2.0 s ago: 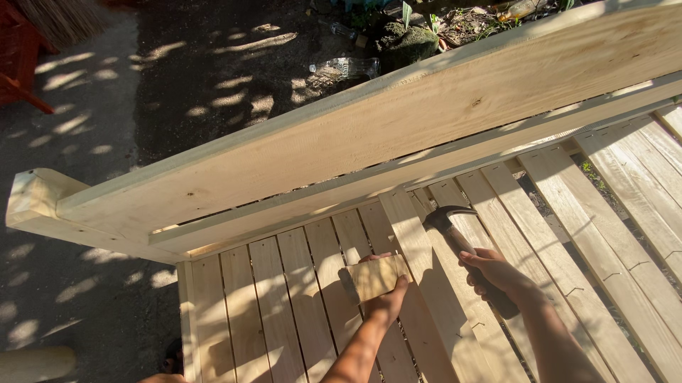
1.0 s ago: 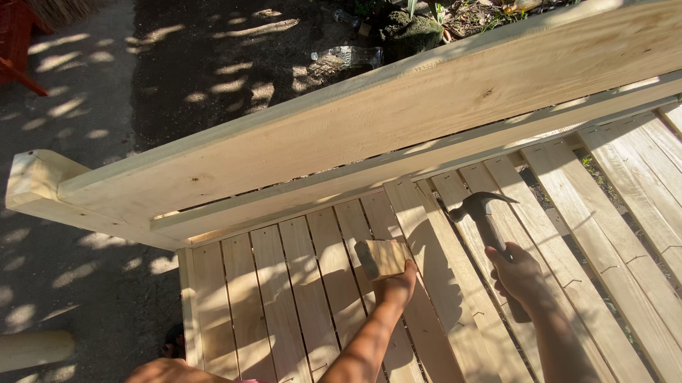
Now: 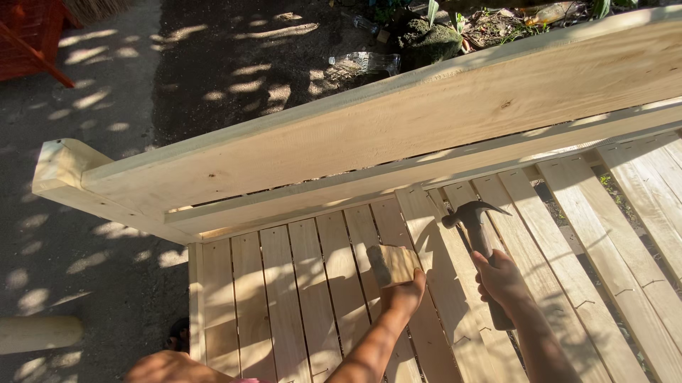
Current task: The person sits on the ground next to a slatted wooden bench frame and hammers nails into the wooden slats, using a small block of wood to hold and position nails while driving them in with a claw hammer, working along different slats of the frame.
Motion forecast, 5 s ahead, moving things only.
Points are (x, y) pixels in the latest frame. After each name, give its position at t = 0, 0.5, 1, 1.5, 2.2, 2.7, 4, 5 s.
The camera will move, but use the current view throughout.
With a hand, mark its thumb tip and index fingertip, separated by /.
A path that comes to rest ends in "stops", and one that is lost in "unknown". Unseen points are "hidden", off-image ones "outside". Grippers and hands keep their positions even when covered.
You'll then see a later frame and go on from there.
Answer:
claw hammer: (480, 240) (475, 273) (527, 325) (522, 315) (538, 312) (496, 312) (488, 295) (517, 271)
small wooden block: (393, 265) (373, 252) (436, 239) (524, 228) (481, 217) (515, 236) (430, 268) (436, 253)
loose wooden slat: (448, 285) (448, 285) (448, 285) (448, 285) (448, 285) (448, 285) (465, 327) (454, 304)
left hand: (422, 262)/(406, 247) (407, 255)/(403, 253) (458, 256)/(434, 234) (515, 248)/(498, 207) (486, 248)/(464, 209) (493, 256)/(491, 220) (456, 276)/(432, 249) (464, 265)/(442, 244)
right hand: (472, 254)/(477, 263) (468, 286)/(470, 294) (520, 339)/(520, 347) (516, 329)/(517, 339) (532, 325)/(531, 333) (500, 327)/(492, 340) (479, 316)/(485, 326) (506, 286)/(513, 299)

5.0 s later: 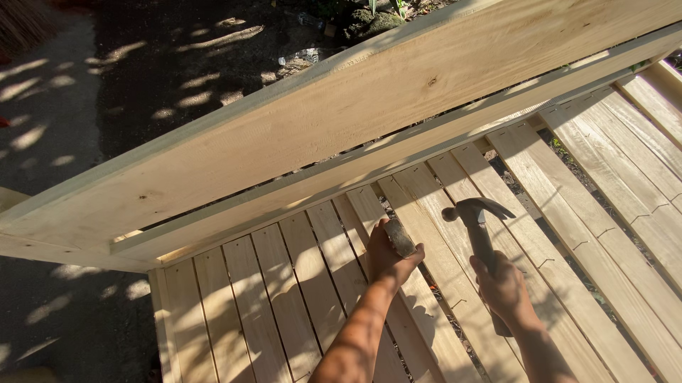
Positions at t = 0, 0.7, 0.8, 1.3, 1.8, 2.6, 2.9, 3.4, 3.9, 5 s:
claw hammer: (481, 242) (423, 196) (422, 203) (414, 213) (424, 197) (420, 195) (420, 196) (488, 254) (472, 254) (474, 245)
small wooden block: (399, 238) (393, 239) (393, 237) (421, 251) (410, 239) (417, 272) (394, 234) (416, 233) stops
left hand: (426, 245)/(404, 228) (416, 245)/(393, 225) (415, 244)/(393, 224) (431, 246)/(415, 231) (426, 246)/(404, 230) (428, 266)/(410, 242) (419, 248)/(399, 225) (428, 250)/(411, 223) (432, 242)/(414, 215) (424, 228)/(408, 211)
right hand: (472, 258)/(481, 269) (422, 215)/(433, 220) (420, 223)/(433, 225) (424, 232)/(433, 219) (424, 215)/(437, 215) (416, 211)/(432, 211) (415, 212)/(432, 213) (487, 281)/(494, 260) (485, 287)/(491, 273) (472, 270)/(485, 261)

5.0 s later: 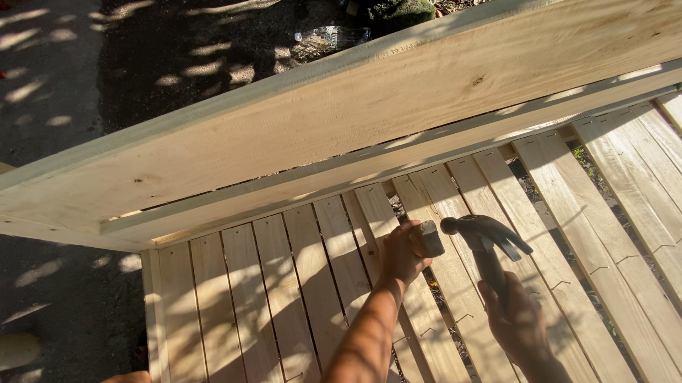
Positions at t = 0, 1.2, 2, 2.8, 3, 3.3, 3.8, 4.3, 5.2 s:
claw hammer: (487, 259) (435, 195) (452, 186) (451, 195) (440, 190) (453, 211) (463, 242) (463, 243) (448, 262)
small wooden block: (427, 239) (427, 240) (424, 241) (425, 239) (427, 240) (427, 243) (386, 261) (382, 262) (349, 270)
left hand: (438, 236)/(422, 216) (412, 207)/(417, 211) (417, 210)/(421, 215) (427, 206)/(425, 208) (408, 204)/(416, 204) (440, 247)/(425, 217) (408, 278)/(385, 239) (405, 284)/(389, 240) (373, 282)/(346, 247)
right hand: (483, 285)/(496, 277) (435, 209)/(447, 213) (444, 203)/(455, 208) (448, 209)/(461, 216) (434, 213)/(440, 211) (447, 222)/(459, 241) (454, 255)/(461, 270) (454, 254)/(456, 268) (459, 312)/(487, 302)

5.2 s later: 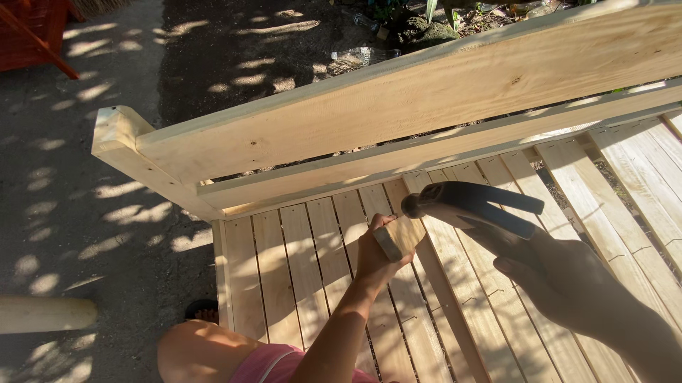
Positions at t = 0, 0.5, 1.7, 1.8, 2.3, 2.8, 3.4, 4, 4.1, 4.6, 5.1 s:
claw hammer: (490, 226) (571, 243) (512, 237) (513, 227) (473, 225) (457, 227) (449, 228) (449, 219) (446, 223) (480, 242) (450, 217)
small wooden block: (400, 237) (464, 227) (423, 230) (422, 233) (424, 220) (429, 213) (419, 215) (454, 207) (440, 209) (423, 212) (416, 198)
left hand: (420, 248)/(397, 218) (474, 240)/(455, 201) (434, 226)/(418, 211) (433, 232)/(416, 218) (435, 220)/(424, 206) (432, 232)/(414, 214) (435, 223)/(414, 205) (461, 220)/(438, 200) (457, 228)/(430, 203) (444, 223)/(423, 204) (443, 211)/(420, 191)
right hand: (501, 264)/(523, 258) (581, 285)/(584, 250) (520, 270)/(531, 250) (511, 256)/(523, 248) (474, 243)/(483, 246) (457, 244)/(469, 245) (449, 246)/(461, 249) (446, 242)/(454, 246) (441, 236)/(453, 245) (476, 248)/(472, 261) (449, 234)/(459, 242)

